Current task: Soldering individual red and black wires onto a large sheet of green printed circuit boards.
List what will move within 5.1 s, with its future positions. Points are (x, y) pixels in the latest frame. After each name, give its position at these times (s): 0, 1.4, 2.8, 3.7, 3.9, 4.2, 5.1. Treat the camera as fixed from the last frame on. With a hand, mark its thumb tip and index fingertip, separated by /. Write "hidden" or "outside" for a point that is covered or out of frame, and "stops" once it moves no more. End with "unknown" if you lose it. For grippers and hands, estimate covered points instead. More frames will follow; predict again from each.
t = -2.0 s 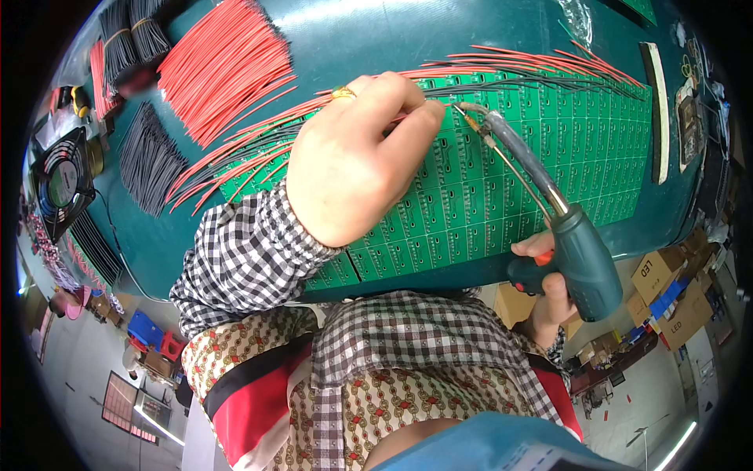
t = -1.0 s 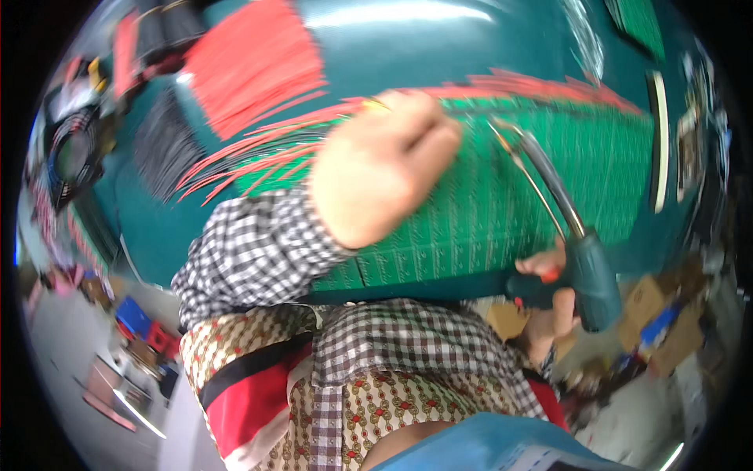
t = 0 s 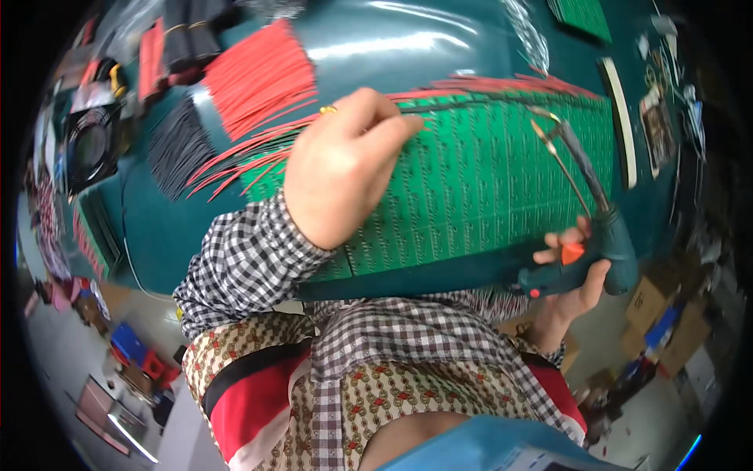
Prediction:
teal soldering gun: (607, 230) (561, 244) (586, 233) (605, 212) (600, 229) (597, 230) (620, 247)
single red wire: hidden (438, 136) (450, 123) hidden hidden hidden hidden
left hand: (389, 138)/(409, 123) (434, 136)/(438, 130) (432, 131)/(439, 118) (290, 64)/(285, 54) (282, 68)/(283, 64) (266, 67)/(275, 51) (422, 159)/(453, 127)
right hand: (608, 262)/(578, 215) (545, 281)/(535, 245) (579, 272)/(558, 222) (617, 236)/(582, 195) (607, 250)/(577, 210) (611, 246)/(578, 206) (628, 285)/(595, 229)

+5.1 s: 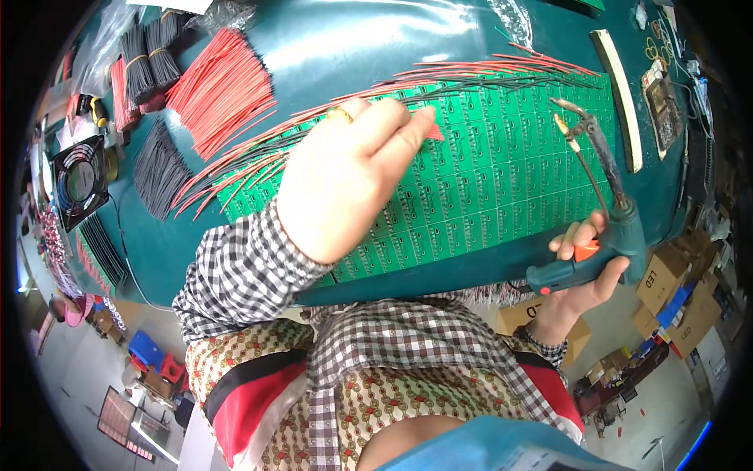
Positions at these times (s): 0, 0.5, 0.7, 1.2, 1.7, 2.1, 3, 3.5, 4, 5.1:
teal soldering gun: (621, 226) (610, 224) (598, 227) (577, 231) (568, 229) (569, 229) (580, 233) (607, 226) (591, 228) (574, 228)
left hand: (390, 152)/(420, 112) (404, 136)/(428, 113) (405, 139)/(429, 114) (414, 146)/(426, 121) (405, 145)/(432, 116) (404, 146)/(434, 119) unknown
right hand: (632, 268)/(594, 207) (609, 269)/(581, 204) (594, 271)/(571, 209) (563, 280)/(549, 227) (552, 274)/(545, 222) (554, 273)/(545, 222) (569, 278)/(556, 219) (604, 268)/(578, 210) (582, 271)/(570, 212) (559, 272)/(550, 217)

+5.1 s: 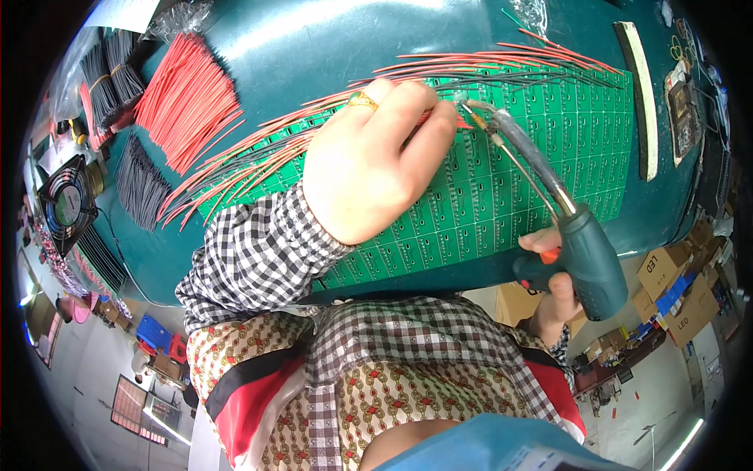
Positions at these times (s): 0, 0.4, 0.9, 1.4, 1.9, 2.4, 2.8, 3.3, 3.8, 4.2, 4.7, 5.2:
teal soldering gun: (578, 233) (593, 233) (621, 223) (600, 229) (585, 225) (581, 225) (598, 228) (629, 203) (631, 203) (651, 221) (639, 220) (619, 227)
small bunch of red wires: (426, 118) (425, 116) (436, 109) (435, 113) (434, 112) (432, 113) (432, 112) (530, 97) (508, 36) (468, 94) (472, 107) (459, 104)
left hand: (413, 131)/(442, 105) (409, 127)/(444, 105) (422, 118)/(462, 94) (424, 121)/(464, 96) (437, 133)/(460, 97) (423, 127)/(460, 100) (421, 124)/(459, 96) (527, 112)/(532, 99) (504, 53)/(510, 33) (443, 107)/(467, 80) (434, 118)/(464, 96) (448, 115)/(480, 92)
right hand: (556, 281)/(553, 215) (579, 279)/(569, 210) (616, 261)/(594, 197) (585, 274)/(570, 215) (563, 271)/(556, 224) (560, 272)/(553, 228) (581, 276)/(563, 222) (641, 237)/(604, 183) (643, 236)/(610, 181) (656, 263)/(627, 198) (636, 268)/(608, 198) (609, 276)/(587, 218)

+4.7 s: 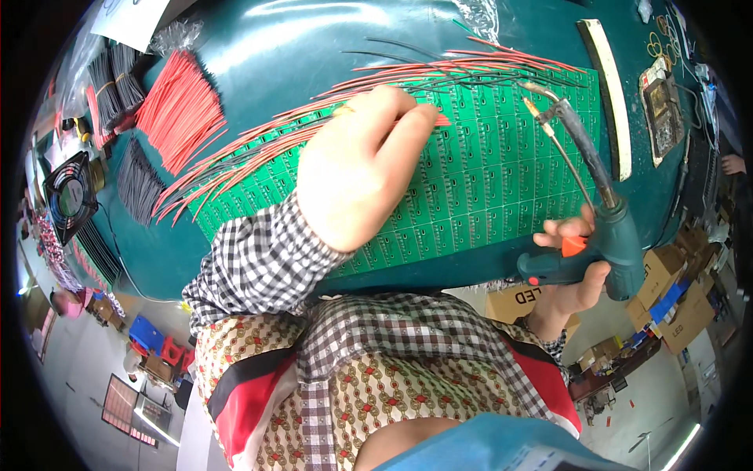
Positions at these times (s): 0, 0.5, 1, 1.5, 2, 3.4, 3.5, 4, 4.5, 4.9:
teal soldering gun: (613, 225) (589, 232) (570, 228) (566, 225) (578, 227) (581, 227) (576, 226) (571, 225) (580, 227) (648, 222)
left hand: (398, 130)/(424, 109) (414, 127)/(442, 105) (414, 128)/(444, 103) (413, 132)/(440, 105) (408, 131)/(441, 104) (441, 129)/(457, 104) (438, 126)/(460, 103) (428, 121)/(462, 103) (426, 122)/(461, 102) (437, 116)/(475, 97)
right hand: (609, 273)/(582, 204) (577, 280)/(558, 224) (549, 271)/(540, 230) (544, 266)/(539, 225) (560, 269)/(547, 217) (564, 267)/(550, 220) (558, 268)/(545, 225) (552, 265)/(544, 219) (564, 267)/(553, 216) (649, 265)/(611, 194)

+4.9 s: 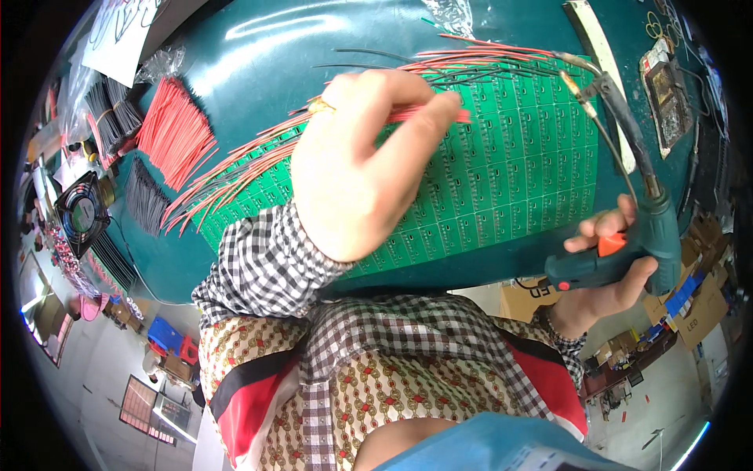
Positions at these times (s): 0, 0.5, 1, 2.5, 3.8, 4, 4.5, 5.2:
teal soldering gun: (654, 220) (599, 225) (585, 230) (588, 226) (591, 228) (588, 226) (586, 226) (614, 221)
small bunch of red wires: (409, 113) (427, 110) (419, 112) (429, 110) (435, 106) stops
right hand: (655, 268)/(615, 190) (589, 268)/(574, 207) (567, 273)/(553, 223) (566, 269)/(551, 223) (565, 267)/(563, 216) (562, 266)/(560, 218) (562, 269)/(565, 212) (604, 265)/(588, 203)

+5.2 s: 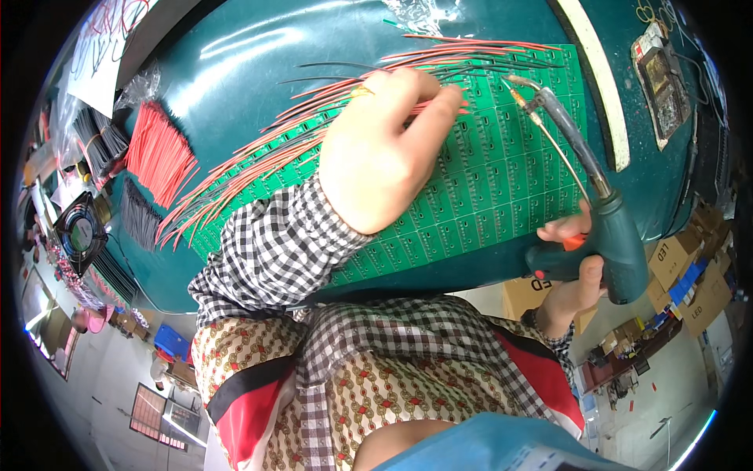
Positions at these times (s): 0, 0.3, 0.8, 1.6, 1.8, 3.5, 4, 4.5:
teal soldering gun: (611, 219) (635, 220) (606, 224) (591, 219) (594, 225) (596, 222) (593, 218) (604, 221)
small bunch of red wires: (424, 107) (441, 99) (437, 104) hidden hidden (434, 100) stops
left hand: (421, 121)/(452, 96) (438, 109)/(470, 81) (433, 114)/(464, 89) unknown
right hand: (600, 265)/(584, 199) (631, 265)/(613, 194) (589, 266)/(579, 205) (564, 262)/(565, 204) (569, 269)/(568, 203) (576, 265)/(567, 207) (568, 259)/(563, 207) (585, 266)/(578, 201)

